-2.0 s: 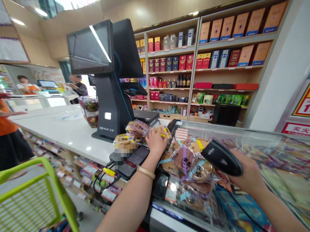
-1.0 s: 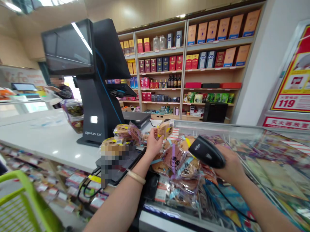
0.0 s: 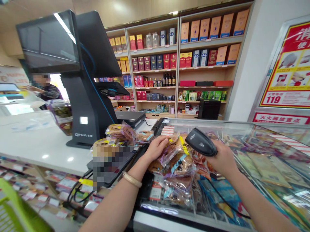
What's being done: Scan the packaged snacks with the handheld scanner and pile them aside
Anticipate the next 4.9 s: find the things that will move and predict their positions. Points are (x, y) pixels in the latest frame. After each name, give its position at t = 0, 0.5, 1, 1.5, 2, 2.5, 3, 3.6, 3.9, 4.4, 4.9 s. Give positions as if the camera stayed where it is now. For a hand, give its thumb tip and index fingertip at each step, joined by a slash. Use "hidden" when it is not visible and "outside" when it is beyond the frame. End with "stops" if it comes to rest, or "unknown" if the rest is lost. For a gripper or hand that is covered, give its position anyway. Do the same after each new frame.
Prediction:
black handheld barcode scanner: (201, 142) (200, 144) (200, 145) (196, 147) (196, 147) (210, 141) (206, 142) (201, 144) (199, 144) (203, 142) (204, 142)
yellow-striped snack packet: (170, 148) (166, 143) (166, 143) hidden hidden hidden hidden hidden hidden hidden hidden
purple-striped snack packet: (122, 131) (126, 128) (130, 126) (158, 125) (165, 128) (171, 142) (172, 143) hidden hidden hidden hidden
blue-striped snack packet: (145, 136) (145, 136) (145, 136) (145, 136) (145, 136) (145, 136) (148, 136) (162, 130) (167, 130) (171, 134) (167, 140)
left hand: (168, 140)/(172, 141) (132, 130)/(122, 121) (132, 130)/(127, 119) (154, 136)/(147, 117) (161, 137)/(157, 120) (164, 138)/(167, 127) (148, 138)/(145, 135) (159, 133)/(154, 121) (163, 135)/(160, 123) (168, 138)/(171, 131) (157, 134)/(158, 128)
right hand: (205, 150)/(201, 146) (204, 152)/(200, 145) (203, 152)/(200, 148) (198, 154)/(197, 152) (199, 154)/(195, 148) (208, 147)/(210, 147) (206, 150)/(206, 144) (203, 151)/(200, 147) (201, 152)/(198, 146) (204, 150)/(202, 144) (205, 149)/(203, 142)

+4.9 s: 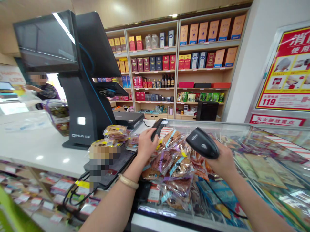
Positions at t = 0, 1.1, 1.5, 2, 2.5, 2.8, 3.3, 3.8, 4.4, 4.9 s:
black handheld barcode scanner: (202, 143) (197, 146) (195, 147) (196, 145) (202, 144) (200, 145) (200, 145) (199, 146) stops
purple-striped snack packet: (135, 139) (149, 130) (164, 132) (164, 134) (166, 142) (166, 142) (166, 142) (166, 142) (166, 142) hidden
blue-striped snack packet: hidden hidden hidden hidden (139, 139) (139, 139) (141, 139) (144, 137) (154, 127) (163, 133)
left hand: (156, 135)/(157, 129) (149, 134)/(148, 131) (161, 136)/(162, 134) (163, 137)/(165, 133) (161, 135)/(164, 129) (144, 139)/(137, 135) (146, 140)/(141, 140) (145, 139)/(145, 139) (151, 131)/(149, 125) (159, 135)/(159, 129)
right hand: (203, 151)/(201, 144) (199, 154)/(196, 148) (196, 154)/(194, 150) (197, 154)/(195, 146) (203, 152)/(201, 146) (204, 152)/(200, 149) (203, 152)/(200, 147) (203, 153)/(200, 149) (199, 153)/(198, 150) (199, 153)/(196, 146)

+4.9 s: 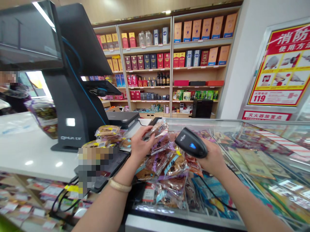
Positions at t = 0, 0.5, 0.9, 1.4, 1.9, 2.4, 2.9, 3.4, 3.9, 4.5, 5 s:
black handheld barcode scanner: (191, 143) (199, 140) (199, 140) (198, 141) (197, 142) (197, 142) (195, 141) (195, 139) (203, 137) (201, 138) (199, 139)
blue-striped snack packet: (157, 132) (168, 137) (163, 139) (163, 139) (163, 139) (163, 139) hidden hidden hidden hidden hidden
blue-striped snack packet: (125, 142) (125, 142) (125, 142) (131, 142) (130, 134) (141, 131) (158, 125) (164, 126) (169, 137) (165, 133) (165, 133)
left hand: (153, 134)/(153, 128) (168, 151)/(172, 138) (142, 138)/(141, 131) (136, 147)/(137, 145) (134, 137)/(135, 137) (140, 130)/(142, 132) (160, 141)/(167, 143) (165, 145)/(173, 148) (168, 148)/(173, 160) (173, 144)/(174, 131) (147, 130)/(147, 123)
right hand: (193, 151)/(190, 144) (198, 147)/(198, 140) (198, 147)/(199, 142) (197, 148)/(197, 142) (197, 149)/(196, 144) (199, 149)/(197, 140) (198, 149)/(195, 143) (197, 148)/(195, 145) (200, 144)/(202, 143) (199, 146)/(200, 144) (199, 147)/(198, 140)

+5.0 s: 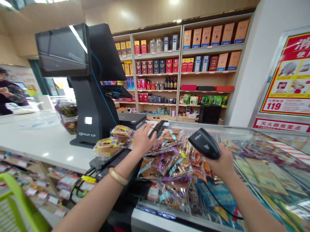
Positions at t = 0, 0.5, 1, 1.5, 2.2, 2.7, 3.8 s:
black handheld barcode scanner: (204, 144) (201, 144) (198, 145) (195, 147) (195, 146) (202, 142) (201, 144)
yellow-striped snack packet: (122, 133) (125, 132) (129, 131) (140, 120) (163, 126) (173, 154) (173, 155)
left hand: (155, 132)/(154, 125) (128, 132)/(115, 128) (127, 129)/(123, 129) (138, 122)/(128, 124) (160, 132)/(148, 131) (163, 166)/(176, 149) (140, 137)/(136, 131)
right hand: (204, 151)/(204, 144) (201, 152)/(203, 151) (201, 153)/(201, 151) (197, 154)/(196, 148) (197, 154)/(196, 150) (204, 151)/(205, 147) (203, 152)/(203, 149)

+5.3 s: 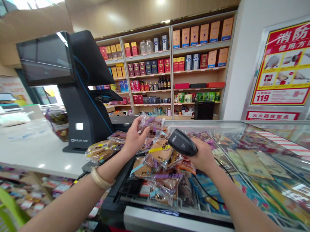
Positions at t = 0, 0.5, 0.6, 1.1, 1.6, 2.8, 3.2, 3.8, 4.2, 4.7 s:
black handheld barcode scanner: (182, 143) (197, 135) (196, 135) (194, 137) (192, 141) (172, 156) (188, 142) (189, 141) (190, 141) (187, 144)
yellow-striped snack packet: (101, 151) (101, 151) (101, 151) (101, 151) (92, 150) (143, 135) (145, 152) (172, 184) (184, 187) (185, 193)
right hand: (186, 151)/(185, 146) (194, 142)/(197, 141) (194, 143)/(196, 141) (193, 144)/(194, 141) (191, 148)/(192, 143) (175, 162)/(175, 154) (187, 148)/(189, 146) (189, 148)/(190, 145) (189, 147)/(190, 145) (187, 150)/(188, 147)

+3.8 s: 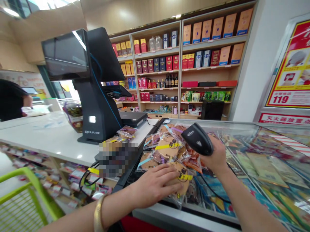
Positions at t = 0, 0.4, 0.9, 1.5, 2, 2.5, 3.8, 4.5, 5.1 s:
black handheld barcode scanner: (197, 139) (197, 140) (194, 142) (190, 145) (182, 153) (187, 148) (197, 141) (190, 150) (179, 158)
yellow-striped snack packet: (178, 180) (188, 184) (188, 190) stops
yellow-striped snack packet: (113, 142) (113, 142) (111, 142) (113, 139) (144, 139) (151, 146) (205, 201) stops
blue-striped snack packet: hidden hidden hidden hidden hidden (114, 146) (117, 143) (119, 143) (147, 145)
left hand: (172, 189)/(183, 186) (182, 193)/(195, 191) (120, 144)/(110, 134) (115, 147)/(111, 133) (136, 150)/(143, 130) (143, 158)/(152, 136) (120, 146)/(111, 137) (117, 153)/(116, 134) (144, 154)/(147, 131)
right hand: (196, 146)/(198, 143) (196, 146)/(198, 144) (194, 147)/(195, 145) (191, 151)/(190, 146) (185, 157)/(183, 151) (187, 154)/(188, 147) (196, 147)/(198, 146) (188, 157)/(188, 148) (186, 160)/(180, 156)

